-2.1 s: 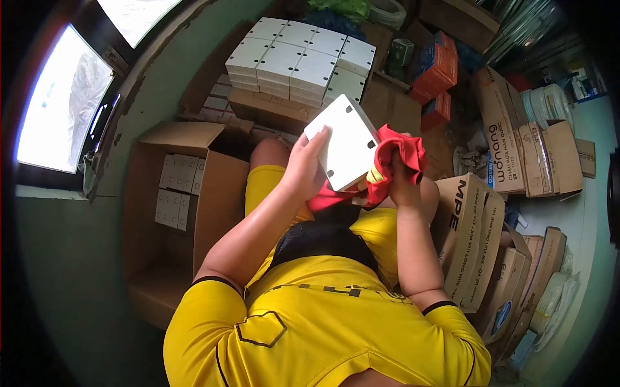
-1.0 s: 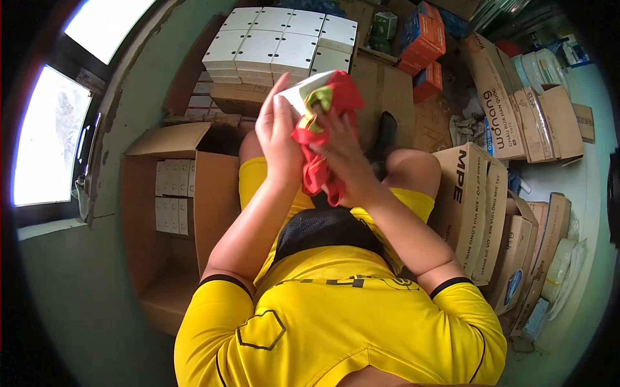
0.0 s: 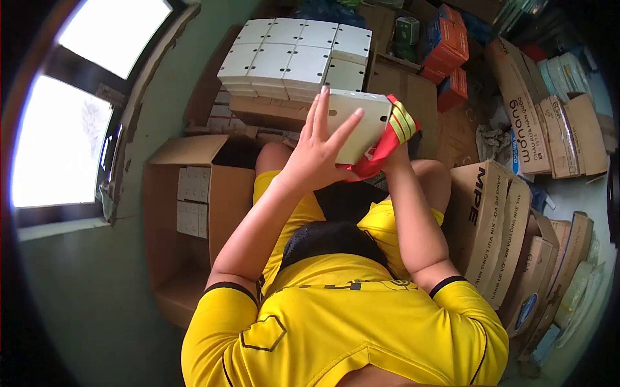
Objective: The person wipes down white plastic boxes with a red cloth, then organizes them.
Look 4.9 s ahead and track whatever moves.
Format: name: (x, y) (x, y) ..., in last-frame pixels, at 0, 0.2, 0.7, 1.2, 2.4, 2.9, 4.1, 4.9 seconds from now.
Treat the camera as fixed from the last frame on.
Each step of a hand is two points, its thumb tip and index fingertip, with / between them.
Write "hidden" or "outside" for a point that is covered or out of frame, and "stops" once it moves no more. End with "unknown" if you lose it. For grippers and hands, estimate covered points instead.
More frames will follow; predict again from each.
red cloth with yellow stripes: (389, 140) (379, 131) (407, 106) (406, 107) (403, 105) (399, 104) (398, 105) (371, 128)
white plastic box: (355, 126) (352, 117) (354, 75) (345, 77) (347, 73) (349, 68) stops
left hand: (356, 170)/(361, 109) (354, 154)/(385, 102) (346, 92)/(376, 54) (337, 93)/(365, 59) (347, 95)/(364, 61) (374, 73)/(381, 59) (293, 94)/(293, 65) (219, 230)/(209, 226)
right hand: (357, 133)/(361, 107) (381, 103)/(363, 102) (439, 94)/(427, 86) (439, 97)/(428, 88) (432, 95)/(419, 86) (430, 94)/(417, 85) (426, 82)/(415, 75) (379, 102)/(372, 101)

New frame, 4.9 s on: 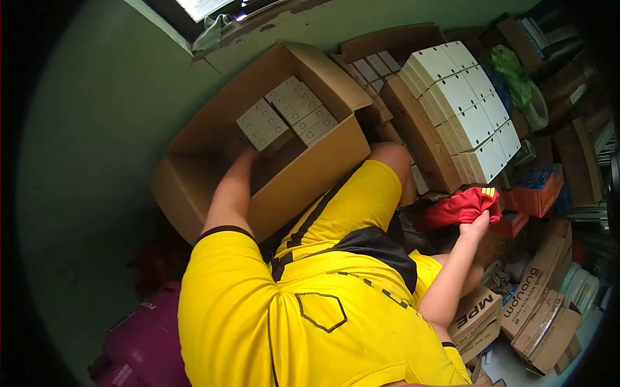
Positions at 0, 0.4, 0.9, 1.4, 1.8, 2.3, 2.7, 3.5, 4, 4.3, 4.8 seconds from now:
red cloth with yellow stripes: (465, 207) (468, 197) (485, 188) (515, 218) (519, 212) (477, 191) (512, 223) (498, 204) (506, 223) (499, 203) (480, 223)
white plastic box: hidden (263, 154) (454, 143) (512, 200) (523, 187) (521, 184) (514, 201) (501, 170) (485, 200) (484, 198) (461, 223)
left hand: (271, 154)/(263, 141) (250, 152)/(249, 147) (433, 135)/(445, 114) (502, 213)/(531, 195) (517, 180)/(523, 194) (522, 184)/(520, 183) (515, 205)/(516, 185) (501, 163)/(497, 164) (494, 197)/(494, 180) (494, 188)/(489, 182) (483, 214)/(472, 206)
right hand: (487, 199)/(483, 192) (487, 192)/(492, 185) (508, 201)/(506, 183) (517, 207)/(516, 199) (510, 224)/(528, 214) (476, 197)/(483, 187) (510, 220)/(517, 213) (486, 199)/(518, 209) (513, 223)/(516, 203) (495, 210)/(499, 196) (483, 223)/(487, 209)

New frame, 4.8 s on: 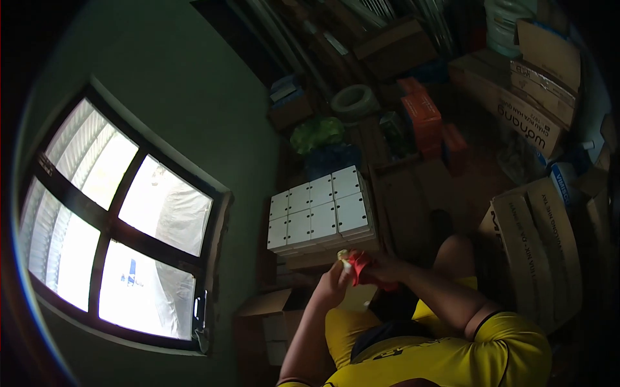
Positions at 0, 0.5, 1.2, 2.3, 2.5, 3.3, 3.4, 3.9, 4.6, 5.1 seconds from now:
red cloth with yellow stripes: (360, 267) (376, 262) (370, 253) (370, 236) (365, 248) (375, 256) (365, 261) (365, 255) (334, 254) (338, 240)
white plastic box: (354, 285) (350, 283) (344, 236) (338, 246) (341, 224) (338, 261) (342, 256) (342, 253) (269, 204) (275, 197)
left hand: (349, 268)/(350, 268) (322, 266)/(339, 263) (305, 264)/(322, 247) (319, 256)/(329, 247) (321, 237)/(341, 225) (303, 259)/(320, 249) (307, 252)/(311, 244) (330, 258)/(334, 238) (277, 209)/(263, 197) (282, 202)/(269, 191)
right hand: (358, 266)/(352, 258) (369, 259)/(361, 253) (368, 231)/(364, 225) (364, 248)/(362, 237) (360, 258)/(373, 225) (367, 249)/(355, 231) (361, 258)/(355, 230) (357, 245)/(349, 234) (328, 243)/(322, 240) (335, 229)/(331, 226)

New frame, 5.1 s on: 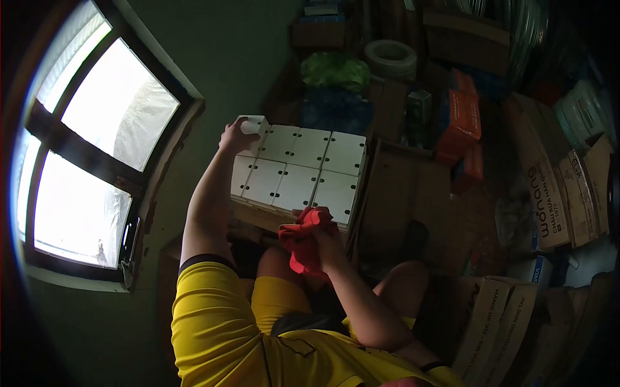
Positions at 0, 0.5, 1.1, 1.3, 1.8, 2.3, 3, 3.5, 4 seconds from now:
red cloth with yellow stripes: (305, 239) (302, 238) (300, 237) (300, 238) (301, 235) (301, 235) (301, 220) (283, 261) hidden
left hand: (257, 140)/(247, 119) (259, 141)/(251, 123) (256, 125)/(240, 118) (254, 134)/(241, 123) (249, 133)/(238, 121) (251, 134)/(238, 123) (129, 358)/(267, 318) unknown
right hand: (308, 223)/(303, 214) (304, 222)/(298, 215) (301, 222)/(295, 214) (302, 221)/(295, 213) (306, 217)/(298, 211) (308, 216)/(300, 209) (302, 216)/(295, 212) (281, 246)/(276, 244) unknown

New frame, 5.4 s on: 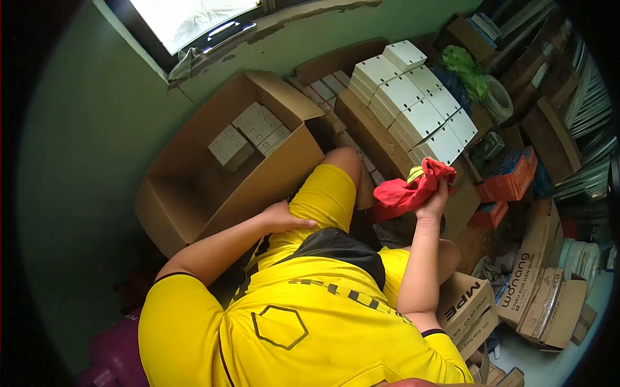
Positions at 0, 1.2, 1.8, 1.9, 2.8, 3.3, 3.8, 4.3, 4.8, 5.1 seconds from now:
red cloth with yellow stripes: (411, 189) (400, 191) (402, 193) (403, 194) (418, 186) (525, 172) (470, 183) (507, 239) (513, 248) (494, 229)
white plastic box: hidden hidden hidden hidden (235, 127) (398, 164) (431, 171) (397, 110) (425, 112) (474, 164)
left hand: (313, 224)/(300, 205) (141, 259)/(149, 267) (217, 149)/(222, 149) (223, 160)/(224, 164) (208, 111)/(221, 109) (390, 136)/(404, 133) (428, 136)/(449, 131) (372, 89)/(388, 83) (400, 88)/(420, 86) (454, 141)/(476, 155)
right hand: (443, 174)/(435, 164) (418, 178)/(414, 172) (419, 178)/(413, 171) (420, 179)/(414, 172) (462, 181)/(448, 163) (538, 187)/(541, 156) (453, 212)/(494, 196) (533, 241)/(528, 222) (540, 276)/(545, 247) (484, 229)/(521, 216)

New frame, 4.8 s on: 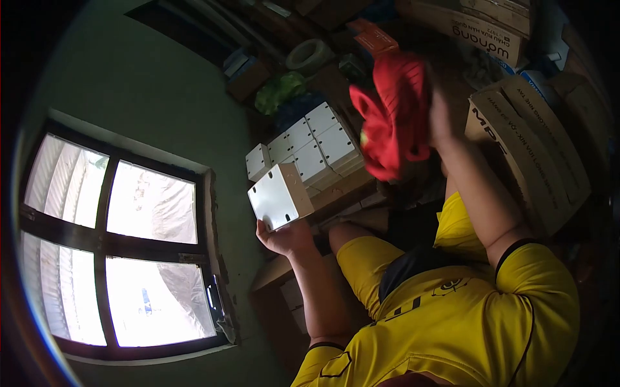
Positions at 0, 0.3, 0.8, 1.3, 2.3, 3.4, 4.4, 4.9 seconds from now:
red cloth with yellow stripes: (395, 114) (339, 185) (362, 180) (362, 187) (387, 155) (384, 180) (376, 176) (368, 193)
white plastic box: (280, 196) (313, 167) (327, 160) (320, 170) (339, 154) (337, 177) (373, 178) (365, 180)
left hand: (257, 221)/(261, 196) (288, 195)/(307, 161) (300, 176)/(320, 147) (291, 191)/(309, 155) (319, 176)/(321, 160) (329, 191)/(310, 176) (353, 179)/(359, 163) (350, 186)/(353, 171)
right hand: (427, 66)/(394, 62) (339, 196)/(330, 148) (358, 184)/(374, 131) (353, 188)/(367, 138) (369, 169)/(369, 124) (369, 184)/(366, 136) (381, 189)/(374, 159) (377, 207)/(363, 171)

